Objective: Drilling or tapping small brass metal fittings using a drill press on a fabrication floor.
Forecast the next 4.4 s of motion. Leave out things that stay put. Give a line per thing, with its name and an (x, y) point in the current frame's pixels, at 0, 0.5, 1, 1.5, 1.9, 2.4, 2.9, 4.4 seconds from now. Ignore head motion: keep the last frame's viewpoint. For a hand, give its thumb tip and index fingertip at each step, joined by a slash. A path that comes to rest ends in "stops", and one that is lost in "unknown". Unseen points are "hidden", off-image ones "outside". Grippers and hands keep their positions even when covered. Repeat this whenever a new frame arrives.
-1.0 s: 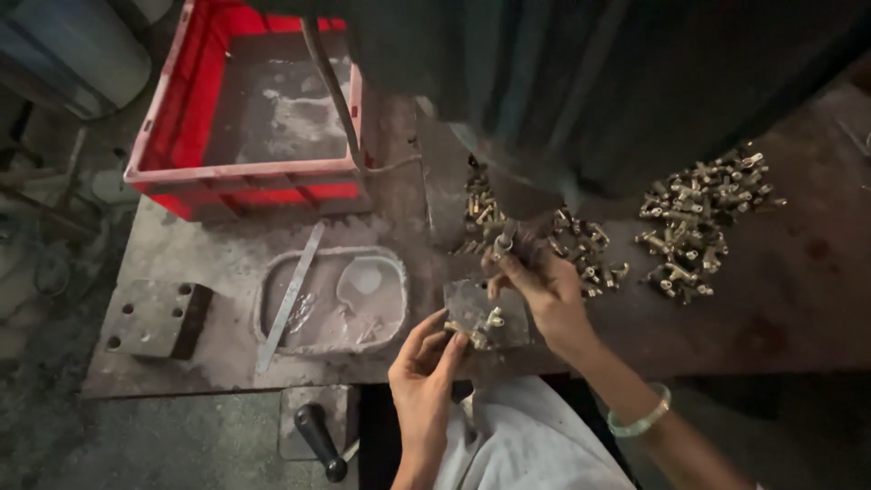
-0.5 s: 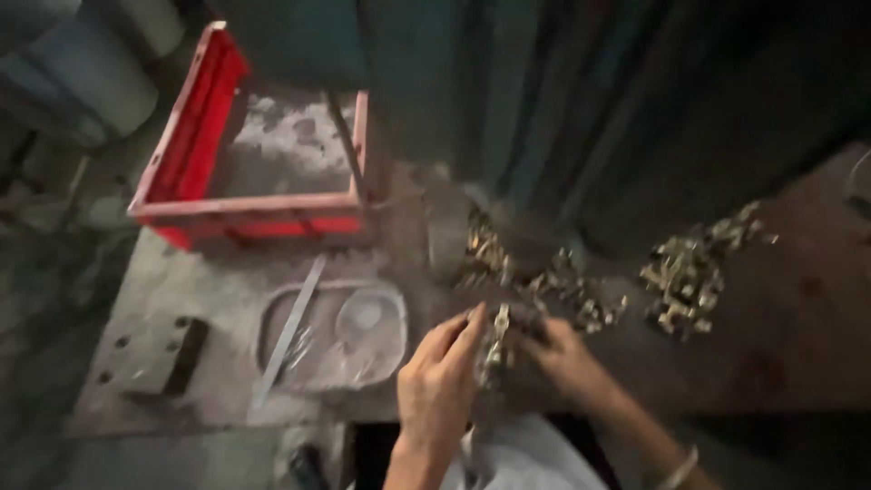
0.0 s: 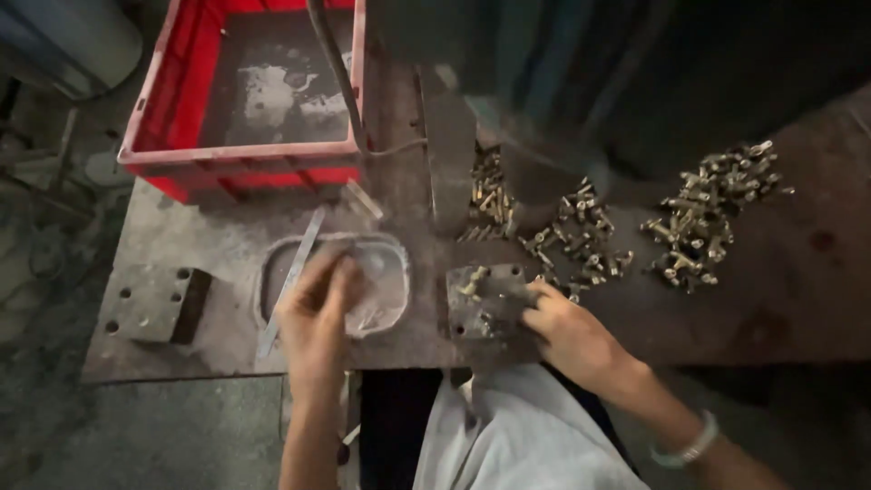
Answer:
small brass fitting: (491, 321) (508, 237) (501, 227) (516, 232) (524, 226) (524, 228) (517, 229) (499, 230)
small brass fitting: hidden hidden hidden hidden (588, 333) (537, 314) (495, 298) (500, 301)
left hand: (351, 267)/(353, 248) (506, 265)/(497, 232) (563, 324)/(557, 307) (577, 305)/(563, 291) (571, 352)/(569, 318) (480, 315)/(478, 281) (543, 355)/(557, 336) (495, 333)/(486, 325)
right hand: (533, 348)/(528, 334) (509, 265)/(496, 244) (494, 255)/(483, 255) (499, 242)/(485, 237) (508, 239)/(486, 235) (507, 242)/(486, 238) (505, 247)/(493, 238) (503, 248)/(490, 233)

